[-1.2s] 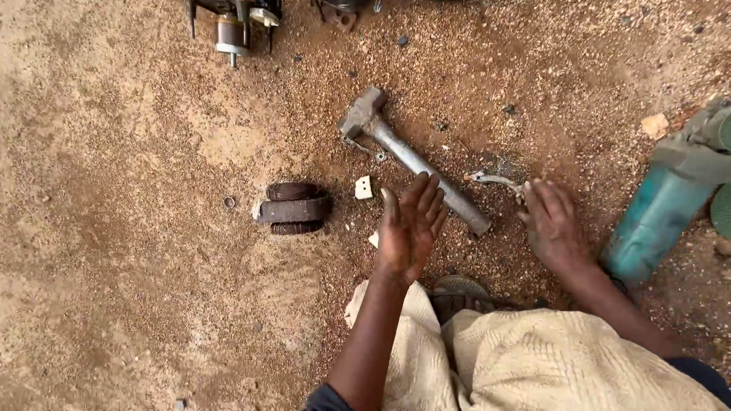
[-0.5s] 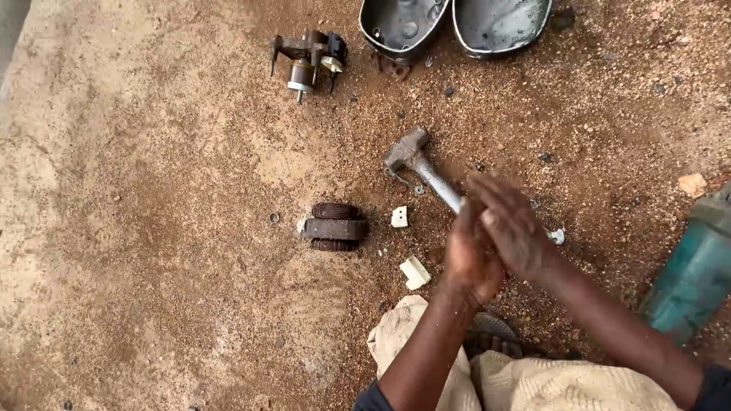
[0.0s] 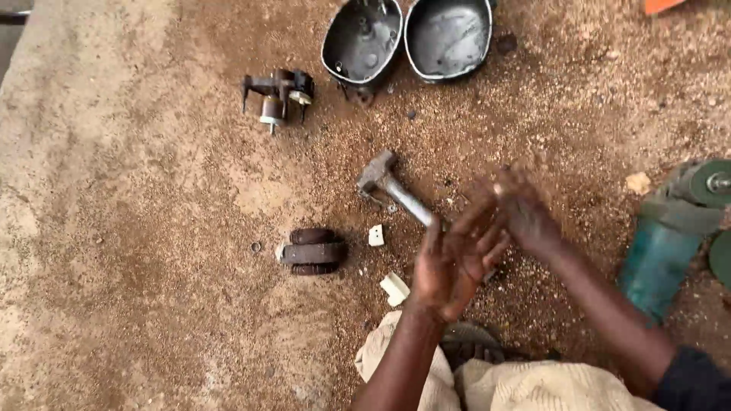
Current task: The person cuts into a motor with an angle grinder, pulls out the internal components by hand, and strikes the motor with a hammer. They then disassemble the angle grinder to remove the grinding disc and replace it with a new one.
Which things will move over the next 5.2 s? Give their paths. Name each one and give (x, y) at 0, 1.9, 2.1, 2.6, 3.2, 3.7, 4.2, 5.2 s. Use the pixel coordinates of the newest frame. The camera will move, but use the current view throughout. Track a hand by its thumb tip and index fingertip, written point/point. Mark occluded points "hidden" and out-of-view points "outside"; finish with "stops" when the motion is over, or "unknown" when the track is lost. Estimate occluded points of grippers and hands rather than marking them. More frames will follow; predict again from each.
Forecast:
teal angle grinder: (670, 240) (496, 259) (483, 246) (507, 255) (510, 261) (514, 273) (521, 277) (521, 273)
flat metal spanner: hidden hidden hidden hidden (624, 245) (512, 227) (512, 241) (524, 214)
small worn green disc: (713, 183) (480, 228) (467, 221) (469, 228) (481, 214) (476, 224) (486, 216) (494, 234)
large green cutting disc: (722, 258) hidden hidden outside outside stops
small metal lock nut: (720, 183) (482, 232) (469, 223) (476, 228) (482, 213) (474, 223) (483, 215) (492, 231)
left hand: (428, 211)/(483, 192) (506, 271)/(458, 232) (496, 256)/(446, 232) (487, 255)/(436, 232) (504, 246)/(457, 233) (498, 247)/(461, 238) (503, 242)/(467, 239) (515, 260)/(473, 240)
right hand: (493, 196)/(492, 165) (511, 284)/(518, 229) (504, 289)/(509, 231) outside (644, 231)/(644, 219) (510, 235)/(507, 213) (502, 246)/(501, 210) (511, 150)/(524, 170)

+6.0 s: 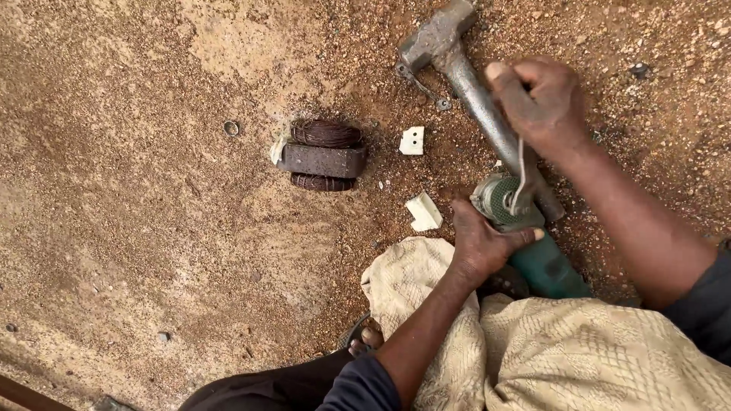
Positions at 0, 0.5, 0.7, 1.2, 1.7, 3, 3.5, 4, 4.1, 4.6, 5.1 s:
teal angle grinder: (533, 249) (538, 251) (528, 260) (516, 253) (523, 274) (483, 235) (492, 218) (498, 221) (504, 227) (506, 223) (502, 228)
flat metal spanner: (522, 171) (554, 240) (517, 239) (564, 208) (565, 237) (514, 275) (536, 244) (535, 287) (537, 267) (562, 299) (534, 296)
small worn green disc: (509, 200) (513, 186) (492, 190) (497, 193) (539, 233) (502, 224) (524, 201) (523, 214) (532, 217) (491, 198) (511, 213)
small metal lock nut: (513, 201) (517, 187) (496, 191) (499, 193) hidden hidden hidden hidden hidden (494, 197) (519, 214)
left hand: (541, 231)/(486, 192) (535, 222)/(506, 198) (521, 222)/(502, 196) (521, 231)/(483, 205) (530, 256)/(487, 215) (448, 241)/(455, 207) (506, 231)/(467, 215) (507, 233)/(469, 218) (513, 236)/(474, 222) (511, 226)/(464, 185) (525, 234)/(487, 206)
right hand: (499, 71)/(519, 105) (586, 254)/(583, 250) (591, 273)/(605, 271) (561, 231)/(566, 226) (512, 281)/(538, 239) (477, 294)/(534, 237) (500, 274)/(548, 219) (500, 308)/(561, 233) (498, 297)/(547, 229) (568, 296)/(545, 267) (529, 309)/(544, 263)

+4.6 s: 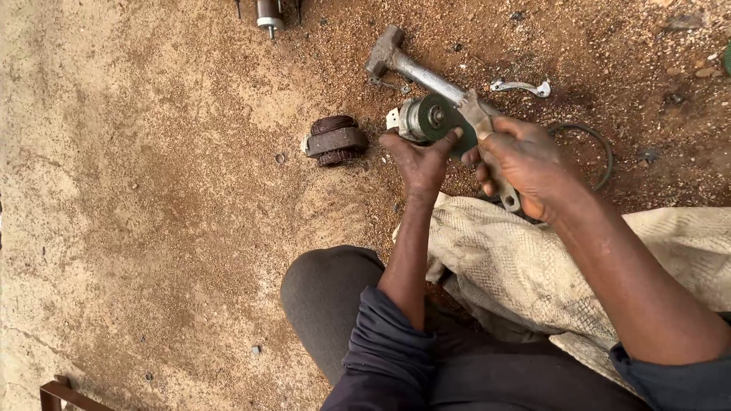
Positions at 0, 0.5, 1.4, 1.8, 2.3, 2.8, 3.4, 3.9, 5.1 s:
teal angle grinder: (455, 131) (445, 128) (466, 109) (463, 107) (482, 103) (481, 123) (479, 123) (470, 126) (474, 134)
flat metal spanner: (489, 146) (468, 151) (492, 110) (482, 103) (524, 95) (551, 92) (582, 112) stops
small worn green disc: (435, 115) (446, 113) (473, 87) (466, 88) (501, 87) (501, 118) (474, 99) (473, 106) (532, 111)
small metal lock nut: (437, 114) (451, 112) (480, 84) (474, 84) hidden hidden (482, 97) (497, 103) hidden
left hand: (456, 129)/(416, 116) (460, 124)/(430, 118) (456, 121)/(432, 110) (478, 113)/(433, 105) (493, 113)/(440, 90) (501, 128)/(444, 104) (479, 125)/(434, 110) (482, 123)/(433, 111) (468, 128)/(424, 112)
right hand: (482, 133)/(471, 131) (461, 155)/(469, 129) (483, 126)/(501, 98) (474, 126)/(494, 95) (518, 112)/(520, 84) (538, 102)/(566, 54) (529, 104)/(563, 68) (487, 99)/(490, 92) (524, 121)/(529, 106)

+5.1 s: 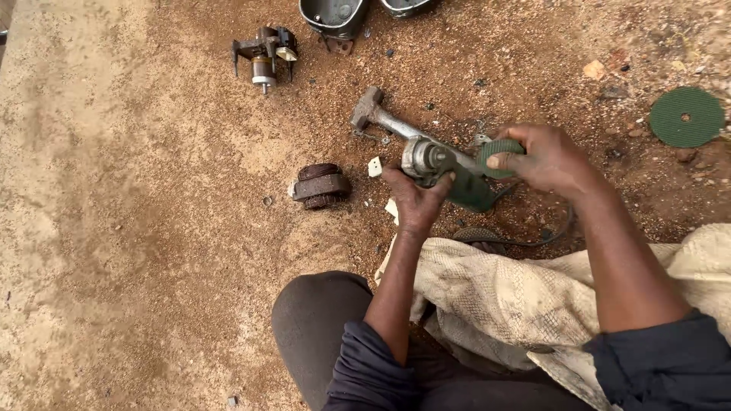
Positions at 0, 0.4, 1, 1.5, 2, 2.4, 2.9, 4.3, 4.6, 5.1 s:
teal angle grinder: (451, 177) (434, 168) (440, 167) (446, 170) (454, 189) (436, 182) (421, 171) (456, 177) (444, 180) (445, 183)
small worn green disc: (500, 159) outside hidden hidden hidden hidden hidden hidden hidden hidden
large green cutting disc: (686, 118) (686, 118) (682, 91) (502, 108) (414, 161) (415, 162) (418, 160) (419, 153) stops
small metal lock nut: hidden hidden hidden hidden hidden hidden hidden (441, 137) (422, 152) (424, 152)
left hand: (447, 171)/(408, 157) (435, 171)/(394, 148) (436, 179)/(388, 158) (445, 179)/(397, 159) (445, 178)/(398, 161) (432, 171)/(399, 160) (445, 178)/(399, 162) (445, 176)/(397, 160) (444, 175)/(400, 161) (444, 175)/(406, 159)
right hand: (492, 166)/(497, 154) outside (667, 123)/outside (537, 97)/(539, 79) (429, 171)/(436, 123) (425, 173)/(423, 130) (422, 174)/(430, 127) (446, 140)/(444, 135) (428, 155)/(434, 149) (420, 168)/(424, 146)

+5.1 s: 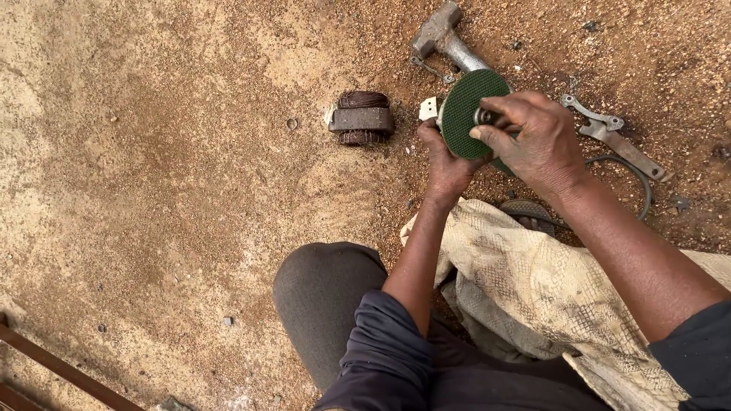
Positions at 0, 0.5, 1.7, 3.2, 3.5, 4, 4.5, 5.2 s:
teal angle grinder: (491, 154) (493, 157) (488, 157) (504, 160) (486, 155) (488, 173) (487, 182) (465, 129)
large green cutting disc: (475, 114) (477, 114) (483, 116) (485, 113) (482, 123) (474, 136) (477, 143) (483, 118)
small metal lock nut: (484, 116) (485, 117) (491, 118) (489, 114) (487, 121) (480, 135) (481, 142) hidden
left hand: (493, 145)/(450, 116) (494, 148)/(447, 118) (499, 152)/(449, 118) (501, 148)/(447, 115) (485, 135)/(458, 117) (490, 155)/(444, 133) (432, 149)/(472, 129) (492, 137)/(456, 124)
right hand: (475, 135)/(486, 108) (480, 137)/(487, 107) (489, 137)/(504, 109) (499, 134)/(528, 133) (482, 139)/(507, 115) (477, 147)/(494, 124) (478, 151)/(491, 124) (488, 122)/(510, 115)

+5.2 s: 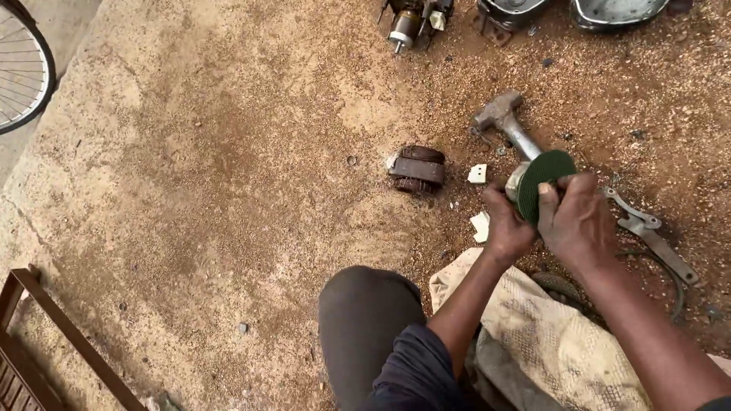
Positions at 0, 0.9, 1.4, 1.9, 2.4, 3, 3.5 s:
teal angle grinder: (525, 192) (554, 231) (530, 218) (572, 223) (603, 234) (614, 219) (602, 230)
large green cutting disc: (545, 186) (545, 204) (537, 225) (578, 225) (592, 202) (613, 173) (624, 201)
left hand: (550, 204)/(517, 186) (546, 205)/(533, 189) (560, 209)/(528, 179) (583, 241)/(545, 184) (601, 220)/(598, 179) (614, 197)/(621, 166) (614, 214)/(624, 173)
right hand: (550, 190)/(570, 189) (554, 168)/(555, 154) (576, 163)/(565, 181) (604, 162)/(610, 197) (599, 158)/(599, 189) (614, 151)/(613, 168) (569, 240)/(593, 195)

